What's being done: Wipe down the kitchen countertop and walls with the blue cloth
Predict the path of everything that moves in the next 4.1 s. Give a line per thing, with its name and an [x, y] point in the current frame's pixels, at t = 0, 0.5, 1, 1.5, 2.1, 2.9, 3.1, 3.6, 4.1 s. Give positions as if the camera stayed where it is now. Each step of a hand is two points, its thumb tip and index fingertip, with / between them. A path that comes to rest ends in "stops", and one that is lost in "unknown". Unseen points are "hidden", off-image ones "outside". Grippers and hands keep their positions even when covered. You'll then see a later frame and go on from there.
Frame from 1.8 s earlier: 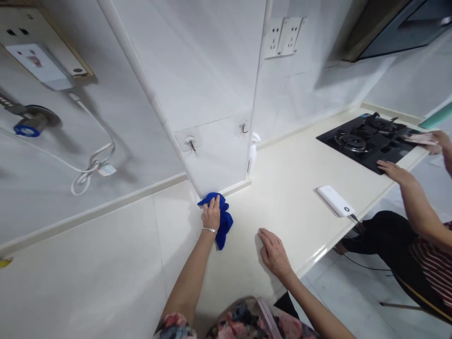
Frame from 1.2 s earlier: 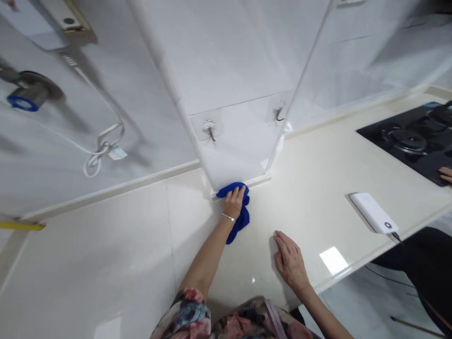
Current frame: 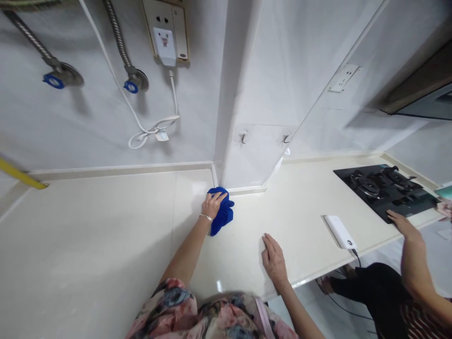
blue cleaning cloth: [222, 209] [214, 215] [219, 211] [218, 213] [223, 205] [212, 195] [206, 186] [205, 185] [198, 201]
left hand: [219, 201]/[227, 195] [204, 200]/[203, 195] [213, 189]/[215, 186] [217, 190]/[211, 189] [217, 190]/[214, 185] [214, 177]/[214, 174] [212, 169]/[210, 167] [213, 167]/[211, 165] [215, 188]/[216, 185]

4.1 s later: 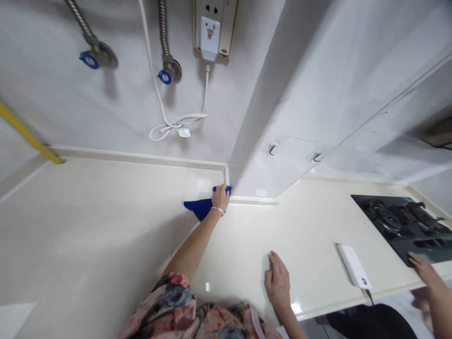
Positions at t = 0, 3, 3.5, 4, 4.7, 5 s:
blue cleaning cloth: [207, 203] [164, 178] [176, 180] [206, 178] [207, 185] [207, 195]
left hand: [227, 192]/[227, 190] [168, 163]/[167, 161] [196, 166]/[195, 165] [226, 169]/[227, 166] [224, 188]/[229, 182] [223, 201]/[229, 195]

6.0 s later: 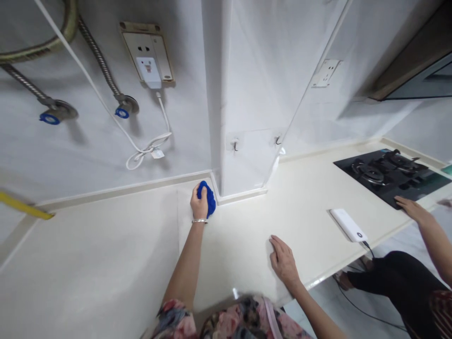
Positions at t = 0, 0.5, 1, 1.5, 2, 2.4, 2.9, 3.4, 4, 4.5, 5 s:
blue cleaning cloth: [207, 199] [211, 224] [212, 228] [214, 216] [214, 210] [213, 193] [206, 206] [206, 219] [244, 257] [261, 218] [254, 216]
left hand: [205, 189]/[203, 185] [230, 228]/[233, 219] [206, 202]/[208, 205] [219, 197]/[220, 193] [214, 186]/[214, 183] [211, 173]/[211, 171] [215, 191]/[216, 187] [224, 216]/[228, 211] [250, 229]/[251, 220] [193, 222]/[185, 214] [194, 223]/[185, 215]
right hand: [275, 253]/[270, 240] [275, 252]/[270, 240] [275, 253]/[269, 240] [275, 253]/[270, 240] [275, 256]/[270, 240] [276, 256]/[271, 240] [276, 254]/[270, 240] [276, 253]/[270, 241] [251, 247]/[254, 228] [261, 199]/[263, 192] [248, 198]/[252, 191]

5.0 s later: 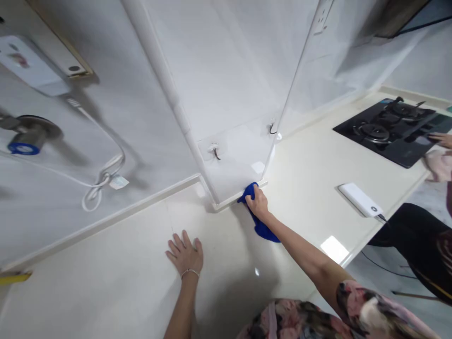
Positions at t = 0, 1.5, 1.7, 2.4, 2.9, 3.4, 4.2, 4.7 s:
blue cleaning cloth: [258, 215] [236, 236] [237, 236] [250, 248] [222, 261] [207, 248] [192, 198] [104, 259]
left hand: [195, 240]/[183, 232] [193, 241]/[181, 235] [192, 241]/[181, 234] [195, 242]/[183, 234] [210, 262]/[223, 248] [183, 250]/[171, 238] [194, 194]/[195, 190] [108, 260]/[102, 251]
right hand: [248, 196]/[251, 186] [217, 225]/[211, 212] [215, 226]/[206, 216] [237, 229]/[229, 219] [218, 256]/[210, 246] [218, 238]/[219, 216] [253, 248]/[245, 237] [254, 248]/[245, 236]

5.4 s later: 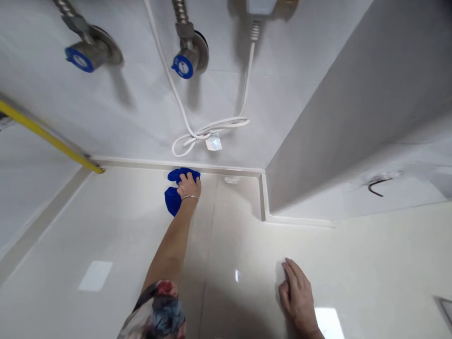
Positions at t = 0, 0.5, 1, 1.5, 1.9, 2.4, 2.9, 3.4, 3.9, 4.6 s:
blue cleaning cloth: [179, 188] [229, 187] [240, 189] [242, 243] [239, 271] [235, 206] [238, 191] [210, 235] [228, 285] [236, 299]
left hand: [198, 177]/[190, 174] [248, 185]/[246, 181] [258, 188]/[257, 183] [261, 257]/[265, 245] [257, 291]/[266, 274] [252, 202]/[254, 194] [253, 186]/[256, 179] [227, 228]/[229, 217] [247, 285]/[250, 268] [261, 303]/[258, 279]
right hand: [286, 282]/[284, 264] [286, 282]/[284, 263] [287, 280]/[284, 262] [286, 280]/[283, 263] [286, 280]/[283, 263] [286, 281]/[284, 262] [287, 280]/[283, 262] [285, 278]/[282, 261] [290, 286]/[285, 268] outside/[348, 324]

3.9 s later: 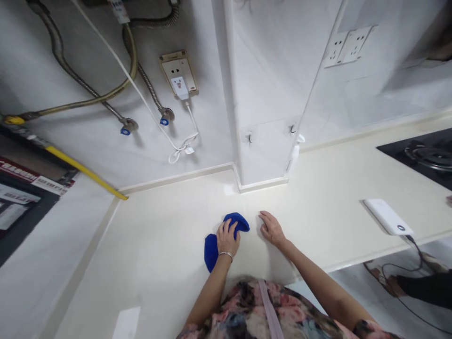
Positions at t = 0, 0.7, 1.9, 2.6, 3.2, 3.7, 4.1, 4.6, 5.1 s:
blue cleaning cloth: [224, 237] [230, 243] [222, 192] [221, 186] [223, 215] [222, 195] [220, 185] [224, 184] [225, 188]
left hand: [236, 233]/[237, 223] [247, 240]/[242, 228] [232, 184]/[233, 180] [231, 178]/[234, 174] [241, 213]/[245, 208] [234, 187]/[234, 185] [231, 175]/[232, 173] [232, 173]/[233, 170] [235, 185]/[239, 180]
right hand: [265, 226]/[259, 216] [308, 247]/[305, 234] [310, 250]/[308, 238] [309, 251]/[305, 236] [311, 249]/[308, 238] stops

